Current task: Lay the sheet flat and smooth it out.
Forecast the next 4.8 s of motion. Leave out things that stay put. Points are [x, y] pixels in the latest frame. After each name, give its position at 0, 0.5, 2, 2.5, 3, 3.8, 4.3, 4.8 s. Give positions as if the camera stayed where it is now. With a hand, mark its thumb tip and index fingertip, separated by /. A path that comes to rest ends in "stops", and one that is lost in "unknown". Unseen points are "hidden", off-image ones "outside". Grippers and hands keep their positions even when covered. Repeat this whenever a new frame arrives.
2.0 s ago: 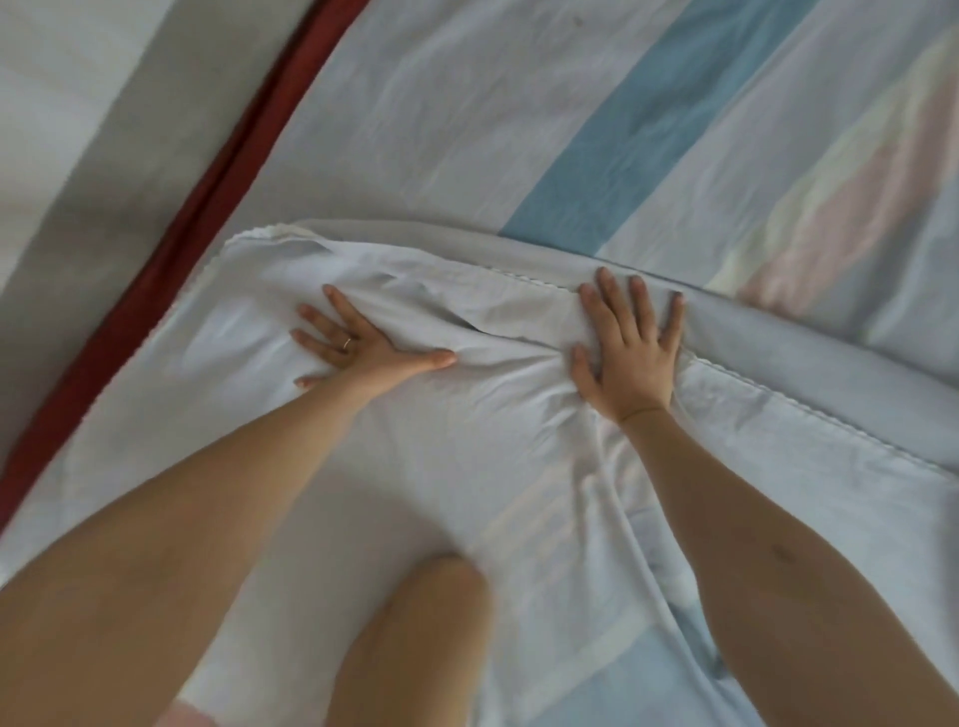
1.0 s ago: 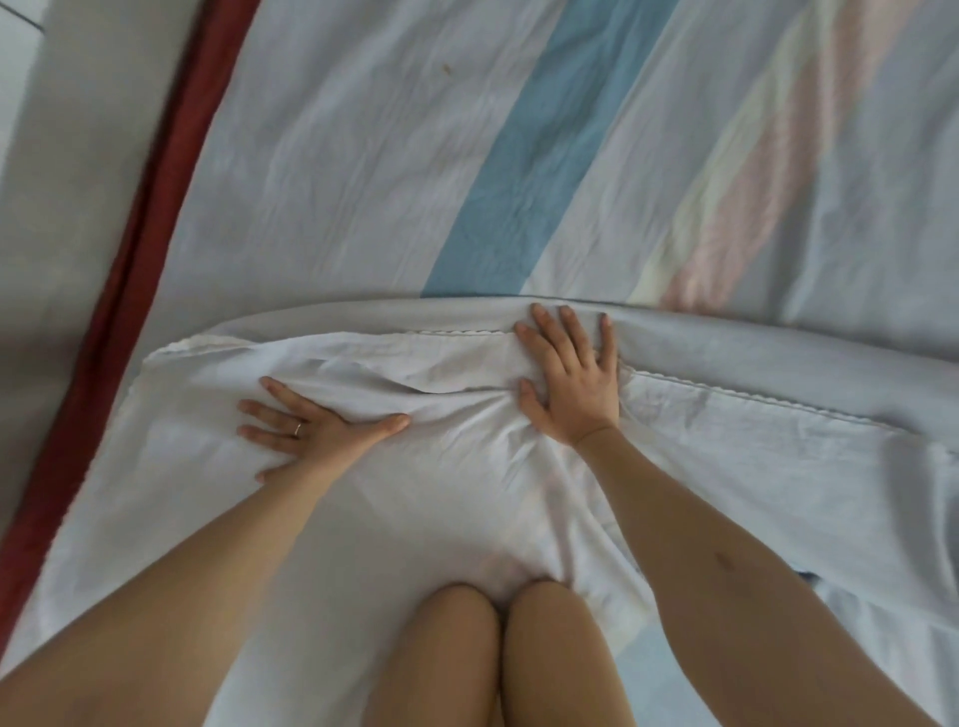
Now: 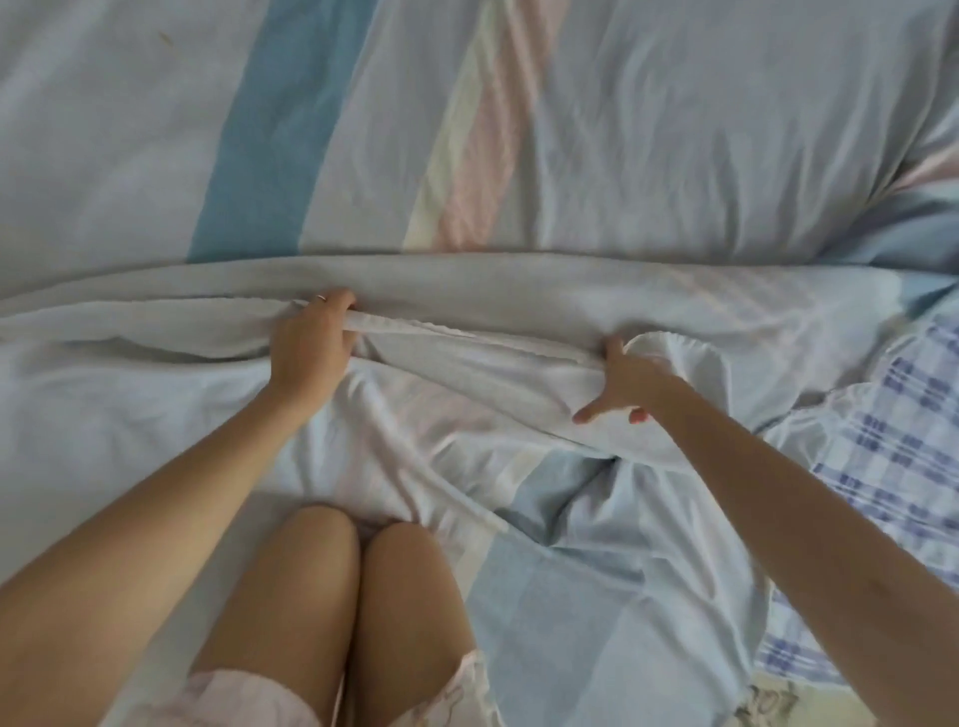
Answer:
grey pastel-striped bed sheet: [465, 360] [459, 298] [234, 239] [207, 211] [151, 192] [142, 301] [78, 375] [77, 377]
left hand: [341, 323]/[341, 308] [318, 174]/[334, 190] outside outside outside outside outside outside
right hand: [579, 412]/[614, 342] [635, 227]/[626, 236] outside outside outside outside outside outside

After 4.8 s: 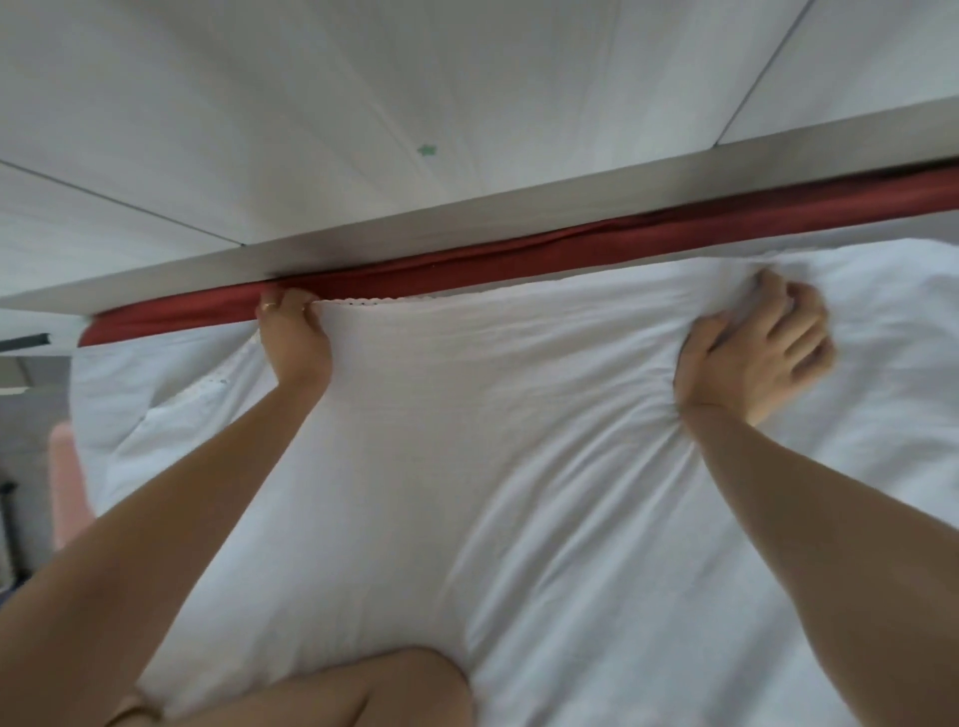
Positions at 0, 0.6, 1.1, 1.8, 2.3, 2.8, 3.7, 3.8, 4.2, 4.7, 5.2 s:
grey pastel-striped bed sheet: [509, 465] [576, 477] [654, 518] [690, 604] outside outside outside outside outside outside outside
left hand: [297, 309]/[309, 303] [455, 365]/[424, 328] [457, 366]/[424, 327] [545, 521]/[511, 443] outside/[829, 666] outside outside outside outside outside unknown
right hand: [726, 316]/[776, 278] [704, 309]/[767, 272] [511, 539]/[508, 477] [562, 709]/[563, 644] outside outside outside outside outside outside outside

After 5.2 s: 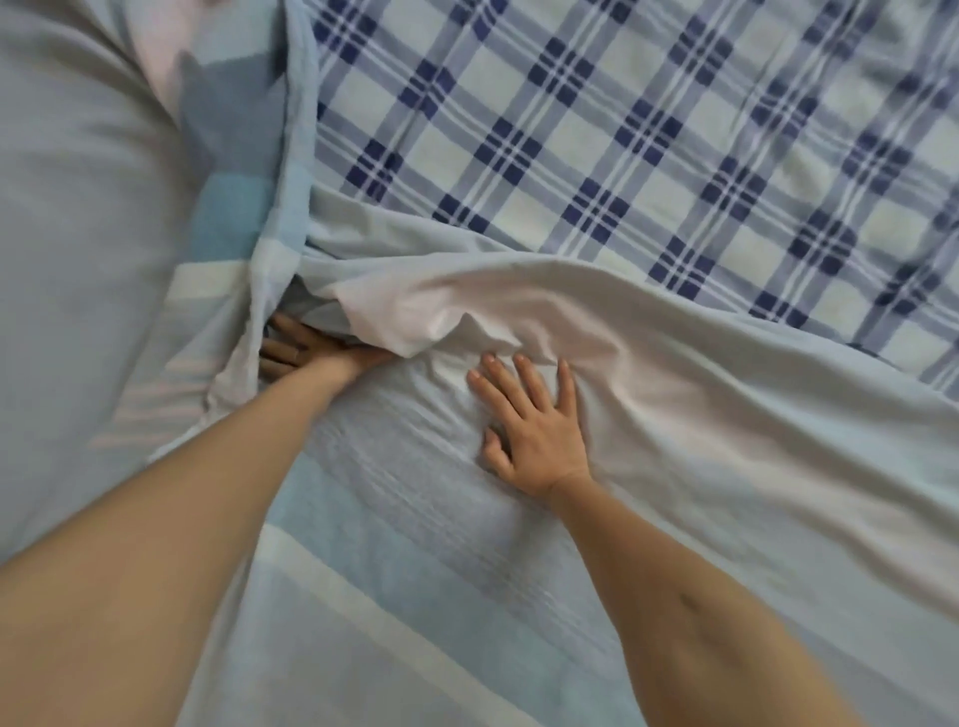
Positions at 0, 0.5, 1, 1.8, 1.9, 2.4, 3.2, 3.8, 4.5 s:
grey pastel-striped bed sheet: [390, 465] [347, 439] [375, 454] [413, 473] [412, 461] [418, 435] [439, 372] [421, 358] [460, 340]
right hand: [491, 427]/[477, 371] [487, 427]/[472, 359] [483, 422]/[472, 365] [548, 383]/[550, 379] [578, 357]/[587, 335] [590, 327]/[599, 326] [628, 189]/[638, 198] [626, 186]/[647, 192] [633, 185]/[636, 182]

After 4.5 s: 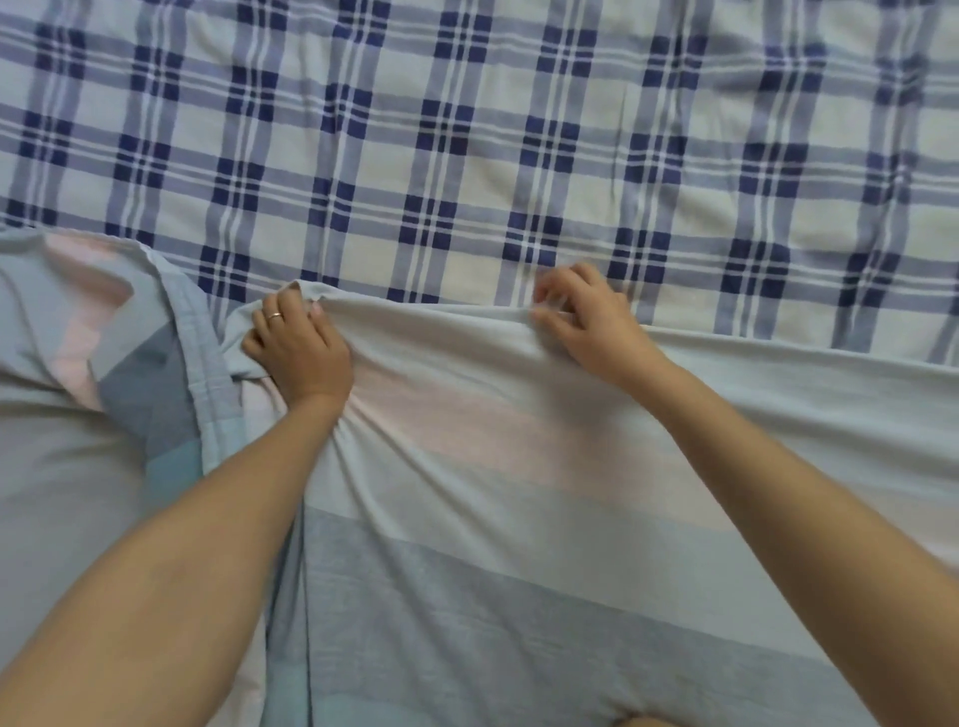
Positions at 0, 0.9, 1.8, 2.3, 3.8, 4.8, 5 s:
grey pastel-striped bed sheet: [435, 525] [431, 497] [503, 525] [460, 523] [474, 508] [425, 570] [295, 686]
left hand: [312, 306]/[298, 292] [325, 306]/[298, 294] [507, 324]/[486, 323] [452, 307]/[447, 302] [413, 270]/[417, 242] [332, 610]/[295, 564] outside
right hand: [536, 308]/[539, 302] [570, 288]/[571, 303] [559, 311]/[567, 310] [576, 284]/[590, 302] [631, 263]/[641, 280] [631, 278]/[638, 275] [508, 469]/[494, 410]

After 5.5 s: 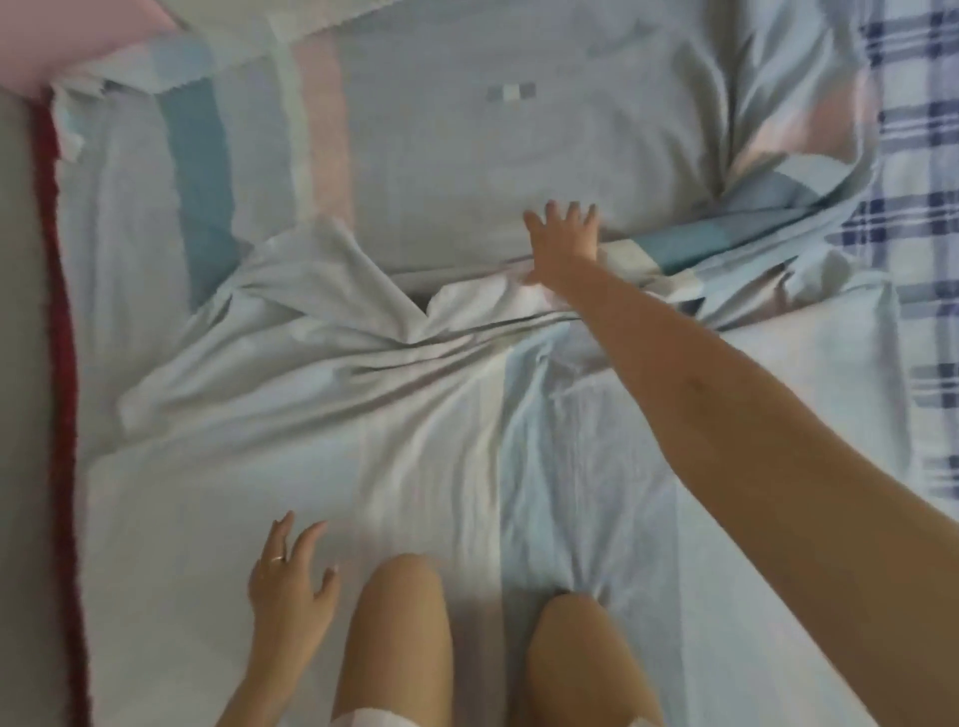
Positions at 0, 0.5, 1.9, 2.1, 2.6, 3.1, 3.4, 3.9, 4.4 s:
grey pastel-striped bed sheet: [465, 375] [359, 300] [330, 334] [319, 322] [267, 282] [248, 301] [259, 313] [240, 329] [206, 276]
left hand: [329, 564]/[322, 531] [279, 346]/[201, 291] [268, 312]/[223, 293] [227, 347]/[210, 335] [88, 278]/[101, 276] [132, 347]/[85, 327] [122, 357]/[102, 357] [104, 372]/[106, 368] [102, 376]/[103, 365]
right hand: [530, 270]/[533, 208] [368, 287]/[403, 229] [391, 349]/[390, 309] [388, 276]/[392, 274] [232, 73]/[252, 84] [238, 184]/[238, 189] [331, 308]/[329, 301] [240, 245]/[259, 242] [52, 48]/[59, 73]

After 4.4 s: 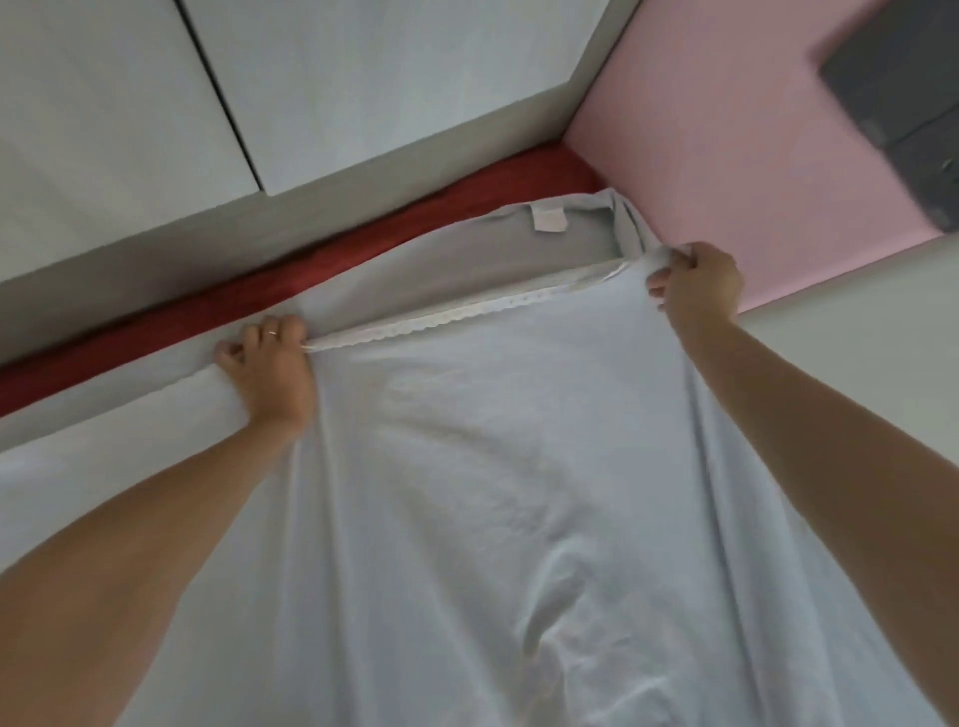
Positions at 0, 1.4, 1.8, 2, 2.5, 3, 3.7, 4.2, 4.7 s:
grey pastel-striped bed sheet: [494, 495] [466, 412] [457, 421] [451, 427] [451, 450] [527, 547] outside outside outside
left hand: [277, 353]/[292, 342] [283, 324]/[285, 317] [276, 322]/[283, 314] [275, 318]/[280, 311] [273, 319]/[282, 310] [517, 665]/[474, 544] outside/[651, 719] outside outside
right hand: [686, 263]/[661, 271] [573, 213]/[583, 215] [565, 205]/[579, 204] [546, 208]/[583, 192] [467, 335]/[476, 290] [552, 540]/[548, 498] outside outside outside

